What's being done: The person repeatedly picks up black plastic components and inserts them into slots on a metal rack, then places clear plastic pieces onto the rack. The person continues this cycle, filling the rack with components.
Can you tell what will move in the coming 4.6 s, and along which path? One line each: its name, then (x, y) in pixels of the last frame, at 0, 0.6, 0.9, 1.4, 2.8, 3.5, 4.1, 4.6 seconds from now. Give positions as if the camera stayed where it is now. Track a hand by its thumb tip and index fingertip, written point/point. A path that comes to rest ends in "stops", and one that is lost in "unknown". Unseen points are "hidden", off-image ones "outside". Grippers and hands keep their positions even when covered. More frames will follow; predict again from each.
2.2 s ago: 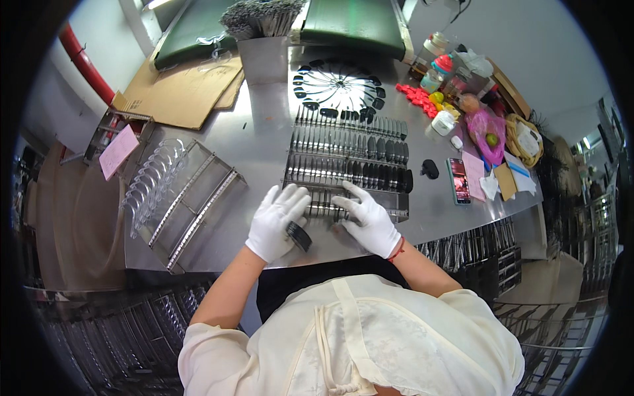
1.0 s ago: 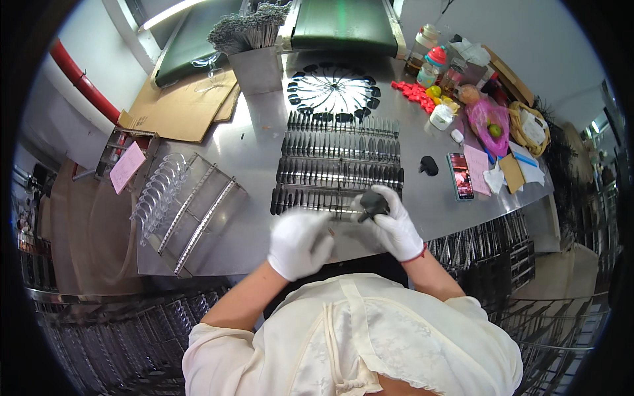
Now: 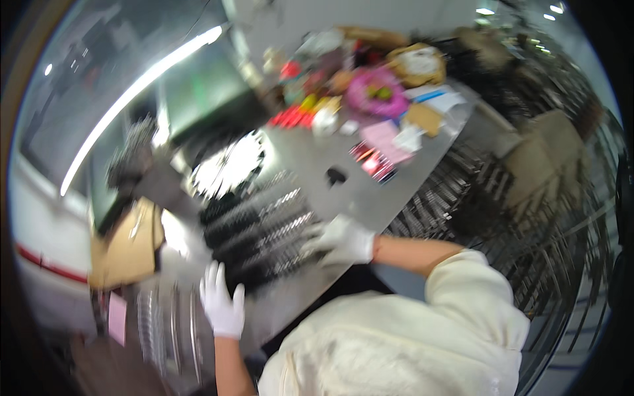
metal rack of black lenses: (260, 234) (260, 234) (271, 221) (257, 217) (260, 228) (272, 222) (268, 226) (262, 230)
left hand: (239, 289)/(220, 267) (308, 278)/(297, 247) (241, 299)/(215, 272) (298, 244)/(274, 209) (121, 165)/(119, 168) (127, 163)/(126, 163) (133, 275)/(131, 265) (161, 309)/(172, 307)
right hand: (323, 261)/(305, 249) (334, 257)/(325, 220) (319, 241)/(318, 224) (307, 246)/(311, 239) (336, 246)/(333, 230) (325, 246)/(326, 231) (325, 247)/(325, 227) (342, 236)/(341, 226)

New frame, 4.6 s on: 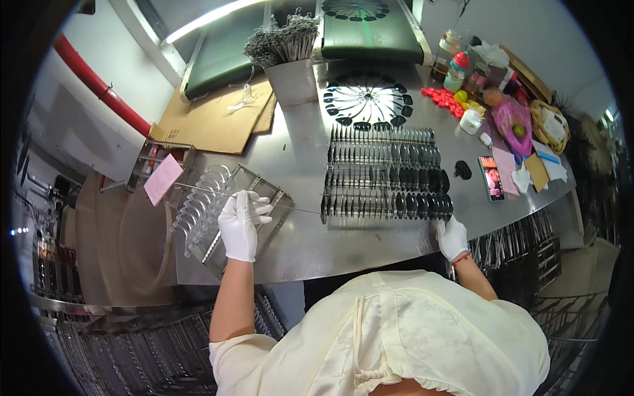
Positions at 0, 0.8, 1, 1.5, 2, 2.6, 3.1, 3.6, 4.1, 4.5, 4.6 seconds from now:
metal rack of black lenses: (385, 176) (393, 179) (393, 178) (395, 176) (384, 180) (371, 186) (358, 196) (350, 207) (355, 180) (389, 155) (395, 151)
thin metal wire rod: (248, 200) (278, 204) (284, 193) (288, 209) (289, 208) hidden hidden hidden hidden hidden hidden
small red clip: hidden hidden hidden hidden hidden hidden hidden hidden (462, 141) (417, 184) (411, 176)
left hand: (239, 192)/(251, 196) (242, 184)/(254, 192) (248, 172)/(259, 179) (261, 200)/(277, 200) (262, 195)/(274, 200) (300, 218)/(309, 220) (301, 240)/(300, 230) (304, 249)/(298, 244) (306, 216)/(305, 193) (336, 207)/(332, 210) (339, 206)/(337, 212)
right hand: (437, 223)/(439, 215) (452, 213)/(453, 209) (453, 210)/(455, 209) (457, 206)/(458, 206) (444, 211)/(447, 208) (421, 229)/(428, 226) (436, 120)/(437, 121) (412, 91)/(415, 92) (461, 144)/(455, 137) (412, 186)/(416, 181) (406, 177)/(411, 172)

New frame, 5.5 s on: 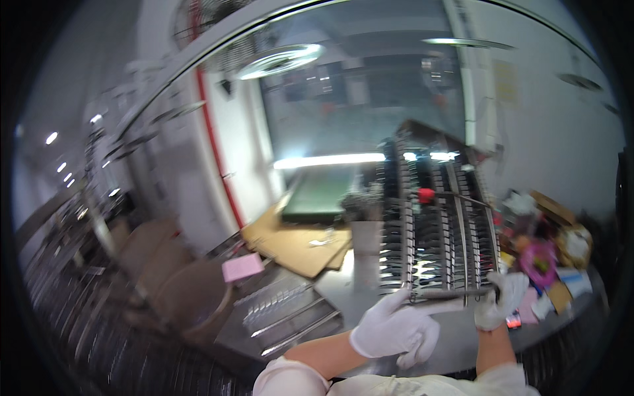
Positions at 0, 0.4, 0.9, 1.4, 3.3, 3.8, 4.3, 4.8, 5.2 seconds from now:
metal rack of black lenses: (436, 223) (471, 168) (472, 89) (483, 89) hidden hidden hidden hidden hidden
small red clip: (426, 196) (443, 136) (448, 97) (449, 70) hidden hidden hidden hidden hidden
clear curved plastic lens: hidden hidden hidden hidden (223, 322) (248, 320) (291, 337) hidden hidden
clear curved plastic lens: hidden hidden hidden hidden (313, 264) (302, 274) (285, 271) (267, 326) (266, 337)
left hand: (397, 294)/(439, 322) (395, 329)/(412, 328) (352, 325)/(367, 328) (349, 330)/(361, 331) (244, 315)/(249, 317) (249, 320)/(256, 322) (270, 340)/(275, 340) (185, 307)/(197, 305) (227, 343)/(237, 344)
right hand: (490, 284)/(495, 273) (543, 146)/(547, 162) (503, 56)/(514, 74) (532, 81)/(534, 69) (313, 271)/(320, 279) (303, 280)/(317, 284) (286, 280)/(289, 298) (280, 340)/(289, 349) (282, 353)/(293, 356)

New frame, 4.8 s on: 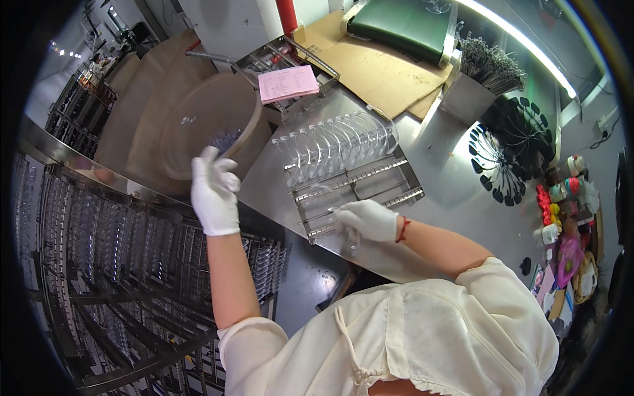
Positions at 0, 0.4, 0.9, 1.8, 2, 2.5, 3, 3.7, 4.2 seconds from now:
clear curved plastic lens: (337, 213) (324, 222) (322, 221) (327, 217) stops
thin metal wire rod: hidden hidden hidden hidden hidden (481, 16) (233, 128) (243, 175) (261, 183)
left hand: (192, 162)/(213, 152) (254, 204)/(266, 203) (303, 212)/(294, 197) (269, 199)/(269, 189) (267, 191)/(272, 184) (265, 187)/(268, 179) (241, 140)/(243, 135) (234, 169)/(245, 170) (245, 181)/(257, 181)
right hand: (336, 215)/(342, 227) (330, 228)/(340, 231) (334, 197)/(332, 194) (474, 47)/(480, 50) (476, 51)/(480, 54) (477, 16)/(483, 15) (267, 143)/(254, 122) (303, 159)/(289, 131) (302, 159)/(287, 130)

